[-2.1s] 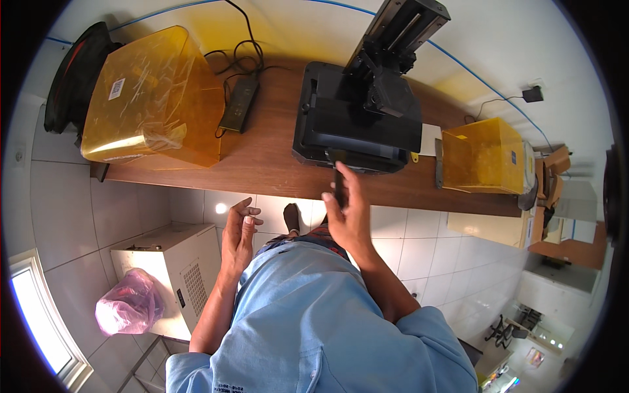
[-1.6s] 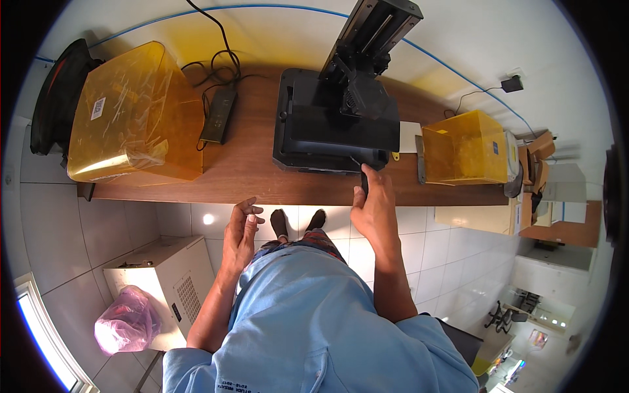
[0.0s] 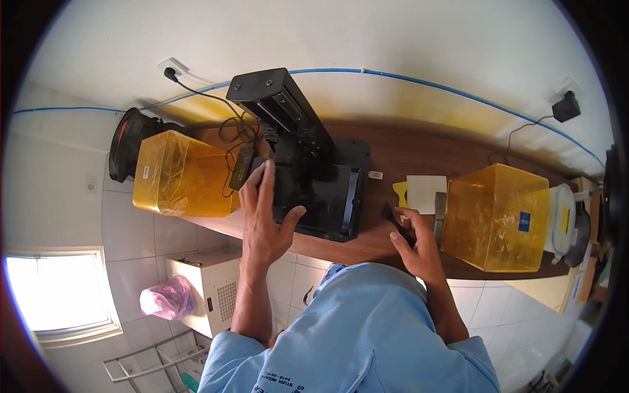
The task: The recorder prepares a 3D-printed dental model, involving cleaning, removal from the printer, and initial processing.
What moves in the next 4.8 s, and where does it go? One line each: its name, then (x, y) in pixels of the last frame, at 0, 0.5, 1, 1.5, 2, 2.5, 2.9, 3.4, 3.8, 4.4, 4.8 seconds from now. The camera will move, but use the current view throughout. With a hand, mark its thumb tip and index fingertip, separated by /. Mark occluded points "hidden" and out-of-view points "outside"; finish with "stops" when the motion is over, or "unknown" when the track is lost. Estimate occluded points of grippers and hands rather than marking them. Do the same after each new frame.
left hand: (303, 208)/(268, 164) (304, 191)/(240, 178) (297, 186)/(237, 177) (291, 255)/(213, 204) (312, 201)/(226, 198) (307, 185)/(229, 178) (304, 186)/(231, 172) (303, 184)/(242, 171) (303, 187)/(253, 171) (304, 186)/(253, 175) (304, 198)/(248, 184)

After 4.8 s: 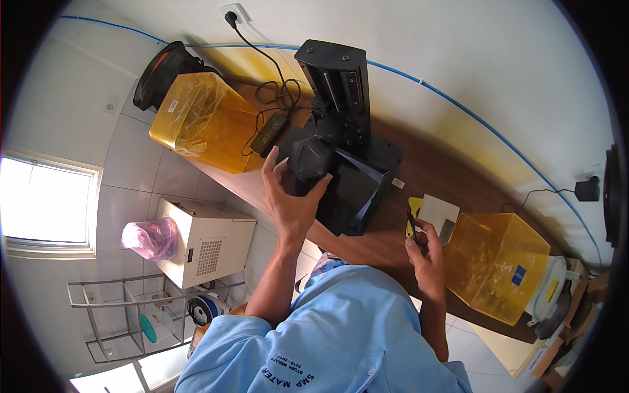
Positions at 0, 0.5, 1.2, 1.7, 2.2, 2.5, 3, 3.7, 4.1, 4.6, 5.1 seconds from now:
black plastic scraper: (414, 232) (412, 233) (411, 236) (403, 242) (376, 243) (354, 251) (339, 233) (324, 219) (307, 218) (268, 148) (264, 149)
metal build plate with printed dental model: (332, 192) (327, 203) (293, 206) (271, 196) (256, 173) (260, 162) (265, 163) (260, 167) (271, 166) (272, 164) (274, 160)
left hand: (327, 179)/(277, 148) (321, 191)/(275, 161) (276, 194)/(258, 165) (249, 188)/(248, 164) (240, 171)/(252, 158) (250, 160)/(264, 149) (255, 160)/(274, 147) (256, 159)/(275, 146) (271, 157)/(286, 147) (286, 149)/(295, 141) (287, 147)/(296, 140)
right hand: (407, 240)/(411, 222) (405, 242)/(409, 223) (405, 246)/(409, 227) (396, 250)/(402, 232) (367, 252)/(379, 233) (342, 254)/(357, 237) (327, 243)/(343, 225) (321, 232)/(330, 218) (311, 228)/(312, 213) (275, 156)/(274, 145) (275, 155)/(267, 142)

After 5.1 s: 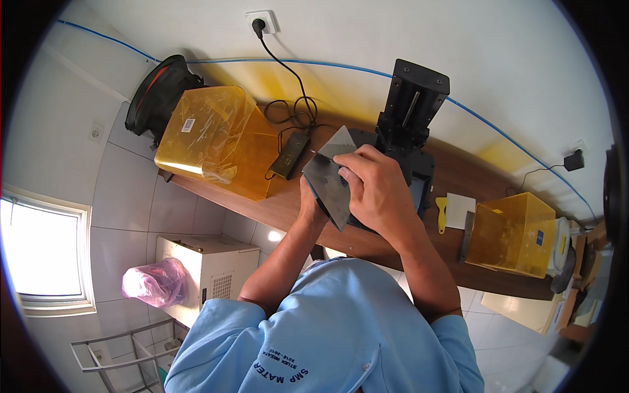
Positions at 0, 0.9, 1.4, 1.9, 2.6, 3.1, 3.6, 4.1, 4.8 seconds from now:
black plastic scraper: (336, 167) (351, 207) (363, 212) (386, 198) (370, 217) (366, 214) (402, 198) (358, 213) (380, 198)
metal build plate with printed dental model: (331, 179) (330, 176) (325, 178) (326, 178) (325, 180) (323, 179) (328, 183) (329, 185) (320, 187)
left hand: (338, 165)/(342, 158) (323, 162)/(337, 156) (317, 167)/(327, 159) (336, 171)/(342, 159) (335, 174)/(339, 163) (327, 170)/(335, 161) (345, 173)/(347, 158) (334, 174)/(346, 167) (324, 179)/(334, 170)
right hand: (349, 172)/(339, 160) (371, 219)/(356, 207) (382, 216)/(368, 209) (398, 208)/(394, 203) (385, 227)/(379, 220) (385, 221)/(375, 218) (411, 208)/(410, 202) (371, 225)/(367, 218) (395, 208)/(391, 203)

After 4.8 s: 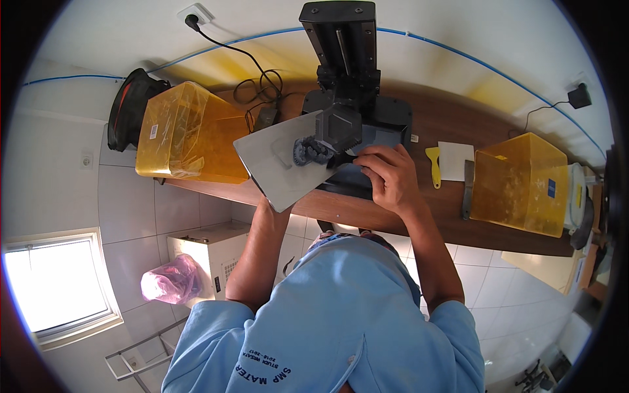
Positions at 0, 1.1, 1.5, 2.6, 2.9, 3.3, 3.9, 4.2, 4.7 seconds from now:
black plastic scraper: (350, 159) (359, 159) (349, 161) (356, 162) (351, 168) (348, 170) (383, 164) (366, 163) (350, 165)
left hand: (287, 150)/(300, 138) (261, 148)/(283, 134) (258, 147)/(283, 133) (251, 146)/(277, 136) stops
right hand: (371, 167)/(363, 163) (377, 165)/(370, 165) (372, 169)/(363, 169) (370, 182)/(361, 169) (361, 189)/(354, 175) (355, 194)/(349, 176) (389, 175)/(389, 168) (379, 169)/(376, 163) (359, 175)/(357, 168)

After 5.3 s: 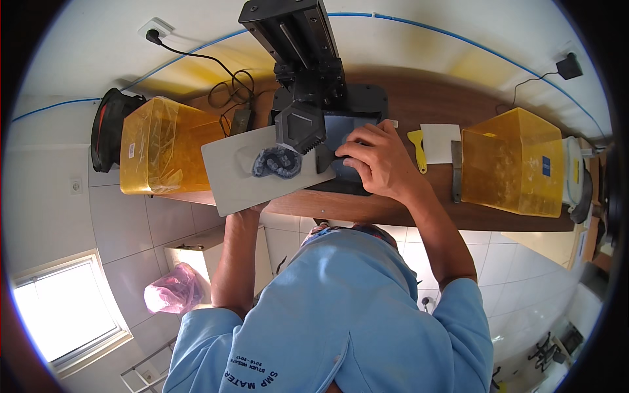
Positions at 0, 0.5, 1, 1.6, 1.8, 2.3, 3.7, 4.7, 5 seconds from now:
black plastic scraper: (336, 156) (331, 163) (350, 157) (350, 150) (326, 152) (342, 150) (341, 178) (345, 159) (323, 157)
metal build plate with printed dental model: (264, 168) (264, 168) (264, 167) (264, 170) (268, 171) (269, 176) (273, 178) (271, 174) (269, 174)
left hand: (223, 156)/(248, 142) (220, 159)/(247, 144) (222, 158)/(247, 143) (225, 162)/(246, 146) (227, 163)/(251, 148) (230, 164)/(252, 150) (241, 169)/(261, 154) (234, 165)/(258, 159) (228, 165)/(253, 153)
right hand: (347, 163)/(342, 158) (348, 162)/(341, 161) (364, 160)/(358, 158) (363, 155)/(357, 152) (344, 152)/(337, 151) (357, 151)/(349, 149) (352, 183)/(349, 173) (373, 164)/(355, 163) (352, 160)/(335, 161)

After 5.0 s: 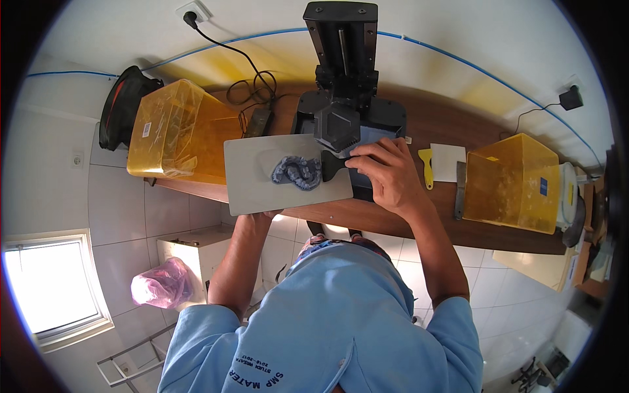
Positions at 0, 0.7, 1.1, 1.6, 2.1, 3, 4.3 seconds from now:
black plastic scraper: (344, 162) (342, 148) (350, 147) (294, 164) (309, 171) (333, 150) (380, 189)
metal build plate with printed dental model: (287, 174) (286, 178) (285, 180) (290, 184) (291, 189) (286, 177) (277, 156)
left hand: (247, 160)/(274, 150) (253, 165)/(278, 154) (252, 166)/(274, 156) (264, 162)/(280, 152) (262, 166)/(277, 157) (255, 163)/(271, 150) (242, 151)/(264, 136)
right hand: (371, 167)/(356, 166) (369, 149)/(354, 149) (371, 160)/(362, 153) (321, 188)/(300, 166) (335, 188)/(319, 172) (363, 169)/(345, 153) (375, 208)/(380, 192)

